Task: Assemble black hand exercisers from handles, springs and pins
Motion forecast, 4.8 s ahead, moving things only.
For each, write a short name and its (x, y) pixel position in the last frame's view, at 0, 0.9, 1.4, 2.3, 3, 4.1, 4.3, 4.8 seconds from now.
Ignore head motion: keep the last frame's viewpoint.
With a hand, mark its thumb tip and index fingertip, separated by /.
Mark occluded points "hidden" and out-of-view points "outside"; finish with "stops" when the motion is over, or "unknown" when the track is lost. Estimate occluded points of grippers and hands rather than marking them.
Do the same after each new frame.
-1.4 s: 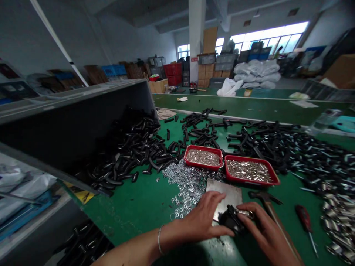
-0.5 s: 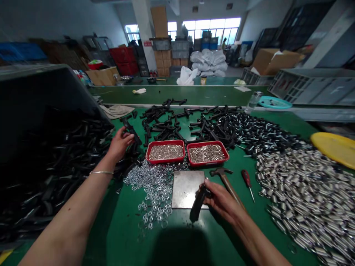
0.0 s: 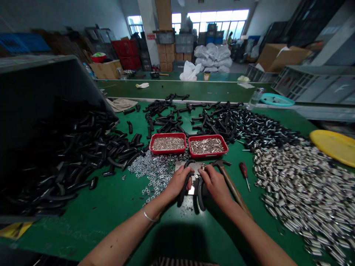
black handle with spring: (200, 192) (199, 196) (189, 188) (187, 188) (187, 189) (193, 185) stops
black hooked handle: (184, 185) (190, 176) (189, 173) (184, 177) (190, 170) (191, 171) (189, 172) (189, 174)
wooden-handled claw hammer: (231, 184) (231, 184) (231, 184) (231, 184) (231, 184) (227, 179) (219, 179) (212, 183)
left hand: (191, 166)/(194, 172) (194, 175)/(194, 176) (196, 182)/(190, 172) (197, 144)/(197, 145) (189, 173)/(189, 174) (190, 187)/(194, 177) (190, 187)/(193, 176) (189, 186)/(185, 166)
right hand: (201, 170)/(201, 173) (198, 175)/(201, 182) (200, 165)/(200, 166) (201, 145)/(200, 146) (201, 168)/(202, 170) (222, 177)/(222, 174) (215, 180)/(215, 178) (207, 183)/(210, 184)

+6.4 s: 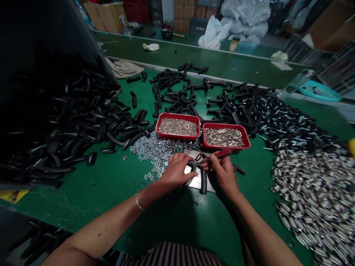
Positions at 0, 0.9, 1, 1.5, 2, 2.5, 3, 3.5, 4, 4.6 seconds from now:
red-handled screwdriver: (217, 156) (213, 142) (222, 148) (210, 162) (217, 155) (215, 155) (220, 147) (215, 155) (215, 154) (219, 152)
right hand: (213, 156)/(213, 156) (212, 142)/(208, 148) (218, 147)/(214, 150) (205, 161)/(208, 160) (215, 153)/(215, 155) (211, 156)/(211, 157) (213, 147)/(210, 149) (211, 156)/(212, 156) (208, 157)/(210, 157) (214, 152)/(215, 153)

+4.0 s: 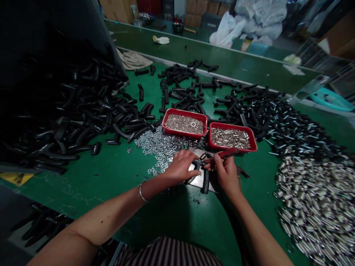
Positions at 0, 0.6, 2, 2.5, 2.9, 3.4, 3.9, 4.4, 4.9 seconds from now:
black handle with spring: (196, 169) (195, 170) (194, 171) (194, 172) (195, 172) (195, 174) (197, 175) (200, 175) (204, 178)
black hooked handle: (206, 177) (206, 177) (206, 176) (206, 175) (208, 175) (209, 178) (210, 178) (215, 174) (221, 179)
wooden-handled claw hammer: (239, 205) (239, 205) (239, 205) (239, 205) (239, 205) (239, 205) (239, 205) (239, 205) (253, 219)
red-handled screwdriver: (223, 154) (227, 153) (262, 180) stops
left hand: (200, 172)/(199, 160) (199, 172)/(199, 159) (180, 120)/(180, 120) (204, 162)/(201, 162) (204, 164)/(200, 163) (203, 164)/(199, 164) (203, 163)/(198, 163) (202, 162)/(198, 164) (201, 161)/(200, 160)
right hand: (215, 157)/(216, 157) (222, 152)/(222, 153) (196, 124)/(195, 125) (213, 141)/(212, 140) (217, 164)/(217, 167) (207, 166)/(204, 166) (206, 167)/(203, 167) (222, 181)/(217, 173) (243, 203)/(239, 196)

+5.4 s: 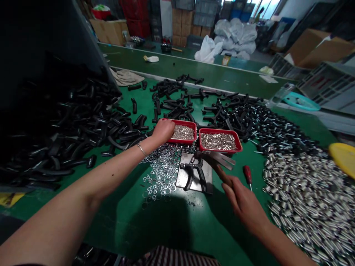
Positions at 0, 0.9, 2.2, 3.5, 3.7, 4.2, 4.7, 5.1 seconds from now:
black handle with spring: (190, 177) (190, 177) (191, 181) (188, 182) (182, 177) (97, 188) (103, 181) (103, 181)
black hooked handle: (201, 175) (201, 175) (205, 183) (200, 187) (189, 192) (151, 187) (116, 182) (116, 182)
wooden-handled claw hammer: (229, 183) (221, 186) (224, 186) (221, 187) (228, 188) (233, 189) (234, 199) (234, 199)
silver coil spring: hidden hidden hidden hidden hidden hidden (269, 179) (261, 169)
left hand: (172, 130)/(172, 130) (189, 149)/(191, 149) (196, 161)/(195, 163) (195, 188)/(186, 182) (182, 184)/(178, 183) (127, 173)/(132, 166) (141, 171)/(144, 171) (167, 169)/(167, 167)
right hand: (222, 186)/(222, 187) (218, 188)/(219, 193) (223, 185)/(220, 191) (221, 193)/(225, 200) (227, 195)/(228, 192) (230, 193)/(230, 184) (270, 180)/(268, 180) (258, 172)/(259, 170)

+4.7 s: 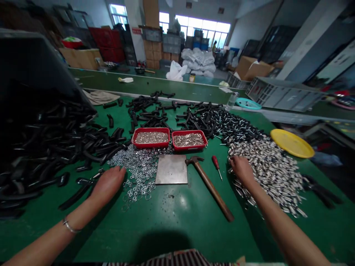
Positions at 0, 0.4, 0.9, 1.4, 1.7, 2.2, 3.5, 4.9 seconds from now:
silver coil spring: (230, 160) (221, 153) (187, 159) (180, 161) (183, 153) (186, 156) (127, 145) (164, 145)
black plastic handle: hidden hidden hidden hidden hidden (116, 138) (132, 159) (170, 160)
left hand: (120, 175)/(123, 176) (144, 166)/(144, 166) (185, 159)/(185, 158) (178, 162)/(179, 162) (145, 154)/(148, 152) (123, 142)/(121, 138) (134, 146)/(136, 150) (170, 146)/(170, 150)
right hand: (231, 161)/(230, 162) (218, 155)/(220, 154) (190, 159)/(191, 161) (181, 159)/(181, 159) (182, 155)/(183, 152) (182, 156)/(185, 155) (153, 161)/(154, 163) (203, 152)/(200, 149)

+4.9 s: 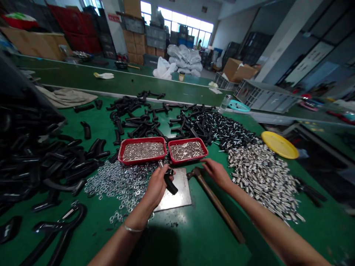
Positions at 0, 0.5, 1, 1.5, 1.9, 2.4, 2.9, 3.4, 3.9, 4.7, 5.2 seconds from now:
wooden-handled claw hammer: (214, 199) (214, 199) (214, 199) (214, 199) (214, 199) (214, 199) (214, 199) (214, 199) (214, 199) (214, 199) (226, 194)
silver coil spring: (161, 164) (159, 163) (165, 164) (166, 164) (168, 165) (170, 168) (168, 165) (172, 170) (167, 165) (179, 178) (179, 178)
black plastic handle: (170, 183) (168, 183) (170, 186) (171, 183) (173, 185) (172, 191) (173, 185) (172, 188) (174, 184) (176, 192) (168, 184)
black-knobbed adjusting screw: hidden (220, 150) (187, 177) (180, 175) (178, 175) (177, 180) (177, 179) (177, 183) (178, 180) (182, 196) (176, 191)
left hand: (169, 165)/(169, 169) (167, 164)/(166, 168) (173, 167)/(174, 170) (172, 167)/(174, 168) (171, 169)/(169, 172) (171, 169)/(169, 175) (171, 168)/(172, 171) (173, 171)/(174, 171) (171, 170)/(172, 172) (181, 183)/(180, 184) (179, 153)/(179, 155)
right hand: (205, 166)/(201, 162) (217, 156)/(215, 153) (188, 183)/(184, 177) (180, 180)/(179, 178) (174, 180)/(177, 180) (176, 177)/(172, 194) (171, 186)/(177, 186) (176, 179)/(170, 195) (174, 185)/(177, 183) (185, 193)/(185, 200) (211, 193)/(208, 188)

